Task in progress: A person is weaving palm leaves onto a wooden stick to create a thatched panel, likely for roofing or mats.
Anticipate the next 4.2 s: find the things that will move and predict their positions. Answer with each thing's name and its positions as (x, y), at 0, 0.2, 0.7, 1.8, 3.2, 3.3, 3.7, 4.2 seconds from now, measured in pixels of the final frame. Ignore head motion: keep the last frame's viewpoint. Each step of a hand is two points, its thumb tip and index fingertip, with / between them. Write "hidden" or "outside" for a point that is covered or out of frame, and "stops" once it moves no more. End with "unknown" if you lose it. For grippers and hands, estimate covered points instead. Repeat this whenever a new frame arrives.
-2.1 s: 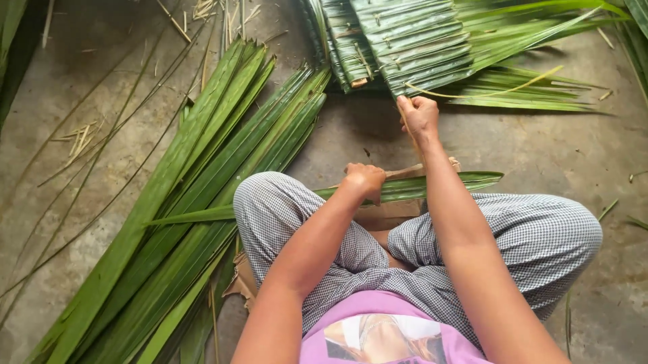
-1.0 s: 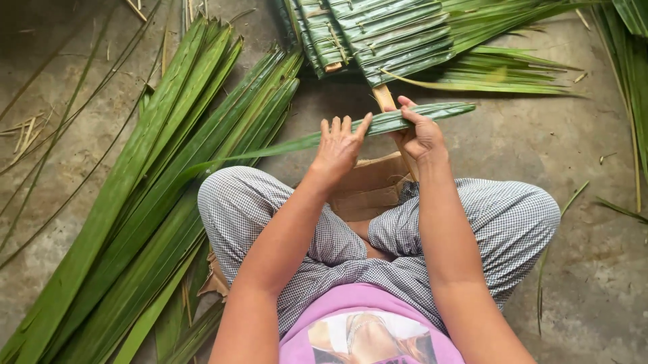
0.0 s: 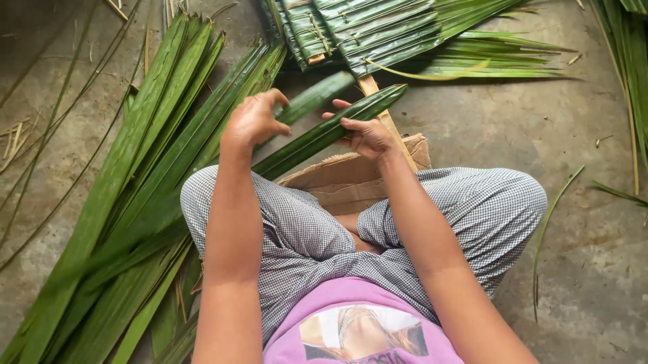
narrow dark green palm leaf: (271, 167) (271, 168) (275, 169) (289, 164) (274, 153) (284, 151) (263, 161) (264, 161)
slender green palm leaf: (211, 167) (219, 162) (273, 162) (172, 199) stops
broad green palm leaf: hidden hidden hidden (128, 138) (229, 147) (233, 150) stops
left hand: (290, 137)/(284, 107) (296, 150)/(298, 124) (320, 136)/(317, 128) (174, 107)/(163, 97) (295, 85)/(301, 81) (307, 93)/(311, 91) (245, 108)/(250, 98) (237, 138)/(243, 135)
right hand: (342, 121)/(337, 100) (324, 134)/(320, 112) (331, 115)/(333, 103) (333, 123)/(326, 119) (330, 115)/(330, 94) (329, 111)/(327, 101) (335, 100)/(331, 107) (335, 97)/(331, 104)

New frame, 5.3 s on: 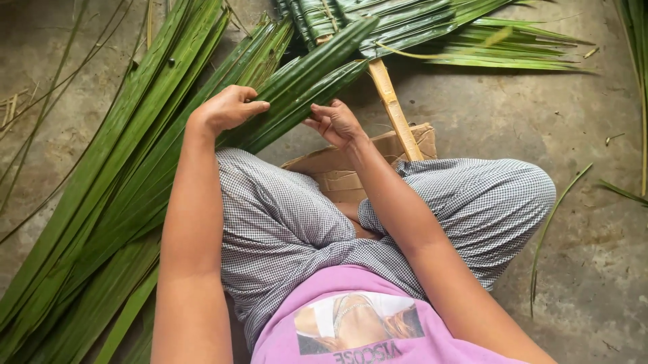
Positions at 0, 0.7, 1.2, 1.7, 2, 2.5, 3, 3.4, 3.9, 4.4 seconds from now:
narrow dark green palm leaf: (253, 143) (246, 145) (254, 150) (257, 153) (257, 154) (274, 151) (297, 137) stops
broad green palm leaf: (225, 133) (195, 153) (226, 142) (235, 145) (238, 145) (255, 142) (292, 123) stops
left hand: (265, 109)/(258, 111) (250, 103)/(259, 84) (259, 122)/(274, 100) (262, 130)/(278, 108) (263, 131)/(280, 109) (288, 123)/(303, 99) (368, 115)/(361, 77) (377, 113)/(371, 79) stops
right hand: (312, 108)/(313, 93) (313, 101)/(302, 89) (305, 109)/(301, 104) (302, 108)/(298, 110) (305, 103)/(302, 111) (335, 102)/(333, 107) (419, 67)/(413, 62) (418, 63)/(412, 65) (391, 73)/(392, 78) (389, 72)/(394, 79)

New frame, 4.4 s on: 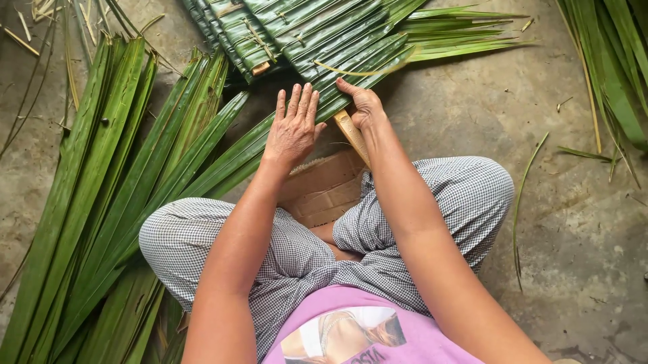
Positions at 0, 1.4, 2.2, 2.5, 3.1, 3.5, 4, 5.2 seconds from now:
narrow dark green palm leaf: (253, 164) (285, 141) (341, 98) (357, 85) (360, 82) (362, 85) (367, 86) (367, 64)
broad green palm leaf: (250, 150) (282, 130) (333, 87) (351, 73) (353, 69) (353, 72) (358, 75) (360, 53)
left hand: (326, 123)/(315, 92) (329, 84)/(321, 104) (328, 84)/(324, 87) (329, 85)/(329, 85) (330, 85)/(330, 84) (329, 85)/(332, 87) (319, 82)/(328, 87) (311, 79)/(327, 78)
right hand: (336, 79)/(343, 84) (332, 80)/(339, 85) (347, 79)/(340, 91) (398, 46)/(394, 47) (387, 41)/(382, 52) (381, 53)/(384, 63) (384, 57)/(395, 71) (377, 37)/(379, 40)

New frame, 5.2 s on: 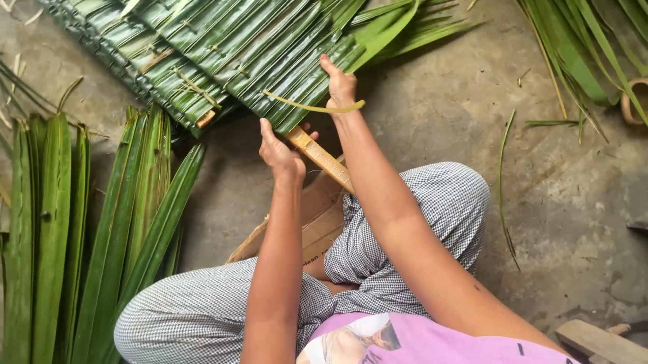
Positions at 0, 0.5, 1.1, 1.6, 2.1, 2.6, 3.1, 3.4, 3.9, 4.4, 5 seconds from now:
narrow dark green palm leaf: (314, 97) (328, 91) (340, 87) (348, 80) (359, 79) (359, 79) (359, 79) (367, 84) (367, 84) (376, 82) (379, 87)
broad green palm leaf: (304, 88) (319, 81) (330, 79) (338, 72) (347, 71) (347, 71) (347, 71) (356, 75) (356, 73) (363, 73) (369, 76)
thatched leaf panel on wooden stick: (248, 35) (248, 35) (248, 35) (248, 35) (248, 35) (248, 35) (248, 35) (248, 35) (248, 35) (261, 15) (258, 13)
thin yellow-green stitching strip: (314, 108) (314, 108) (314, 108) (314, 108) (314, 108) (314, 108) (314, 108) (314, 108) (314, 108) (337, 102) (312, 104)
left hand: (262, 121)/(278, 114) (274, 108)/(283, 111) (281, 106)/(285, 113) (291, 98)/(274, 104) (314, 26)/outside (287, 109)/(266, 58) (288, 96)/(262, 49) (304, 129)/(288, 91) (323, 143)/(304, 120) (356, 104)/(341, 82) (367, 30)/outside
right hand: (321, 59)/(323, 59) (327, 57)/(328, 67) (298, 98)/(303, 108) (300, 85)/(317, 97) (367, 8)/outside (309, 67)/outside (318, 74)/(332, 26) (371, 63)/(381, 74) (338, 96)/(330, 135) (318, 102)/(313, 117) (322, 103)/(307, 107)

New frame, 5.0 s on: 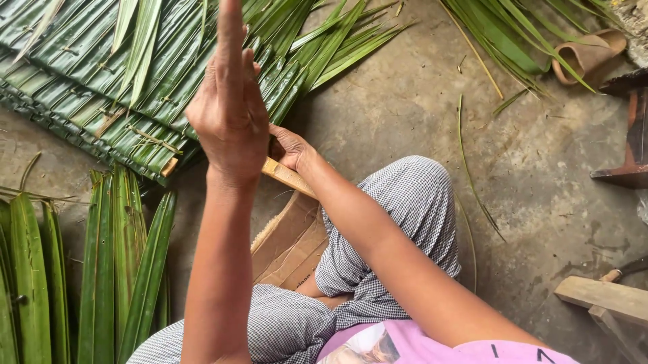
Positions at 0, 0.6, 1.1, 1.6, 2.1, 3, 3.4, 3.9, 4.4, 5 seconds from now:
narrow dark green palm leaf: (286, 99) (270, 111) (251, 109) (248, 116) (245, 115) (244, 109) (249, 114) (257, 110) (260, 103) (275, 90)
broad green palm leaf: (275, 91) (258, 104) (240, 104) (236, 110) (233, 109) (233, 104) (237, 107) (245, 104) (247, 98) (262, 84)
thatched leaf panel on wooden stick: (177, 55) (164, 62) (156, 89) (154, 91) (146, 90) (141, 83) (140, 79) (145, 69) (157, 66) (178, 67)
thin yellow-green stitching strip: (238, 128) (224, 133) (209, 128) (203, 129) (216, 138) (220, 134) (238, 136) (230, 132) (232, 126) (250, 103)
left hand: (244, 54)/(227, 18) (195, 145)/(186, 134) (205, 132)/(197, 135) (194, 129)/(192, 125) (202, 132)/(200, 136) (202, 129)/(200, 133) (211, 129)/(207, 133) (210, 126)/(208, 129) (204, 158)/(204, 148) (238, 128)/(236, 120)
right hand: (257, 124)/(248, 130) (242, 120)/(244, 126) (232, 113)/(245, 124) (226, 121)/(243, 127) (221, 119)/(240, 125) (220, 117)/(243, 122) (224, 123)/(239, 125) (232, 125)/(243, 128) (233, 117)/(245, 122) (253, 92)/(258, 96)

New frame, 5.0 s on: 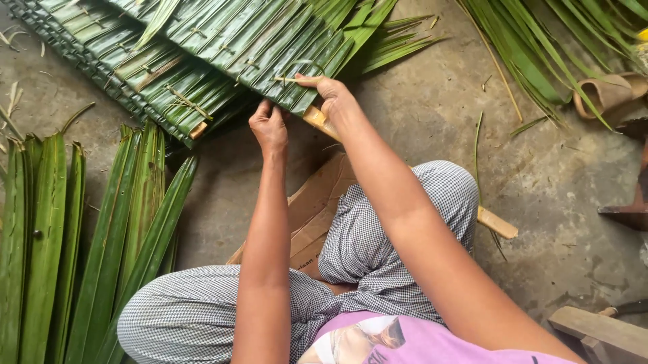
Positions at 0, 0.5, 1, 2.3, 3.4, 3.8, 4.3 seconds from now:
narrow dark green palm leaf: (332, 67) (327, 71) (316, 75) (317, 79) (305, 90) (301, 95) (296, 107)
broad green palm leaf: (320, 60) (315, 63) (304, 66) (305, 72) (293, 82) (288, 87) (283, 99)
thatched leaf panel on wooden stick: (253, 25) (244, 23) (231, 36) (232, 40) (222, 53) (216, 58) (217, 73)
thin yellow-green stitching strip: (296, 80) (282, 88) (270, 89) (271, 96) (258, 112) (253, 116) (261, 159)
left hand: (278, 103)/(278, 94) (297, 135)/(291, 128) (258, 120)/(255, 116) (274, 126)/(281, 132) (263, 129)/(266, 124) (274, 121)/(274, 115) (287, 177)/(301, 178)
right hand: (297, 72)/(300, 76) (289, 82)/(291, 81) (281, 84)/(289, 87) (279, 85)/(289, 93) (270, 101)/(271, 120) (259, 102)/(261, 126) (256, 107)/(242, 126)

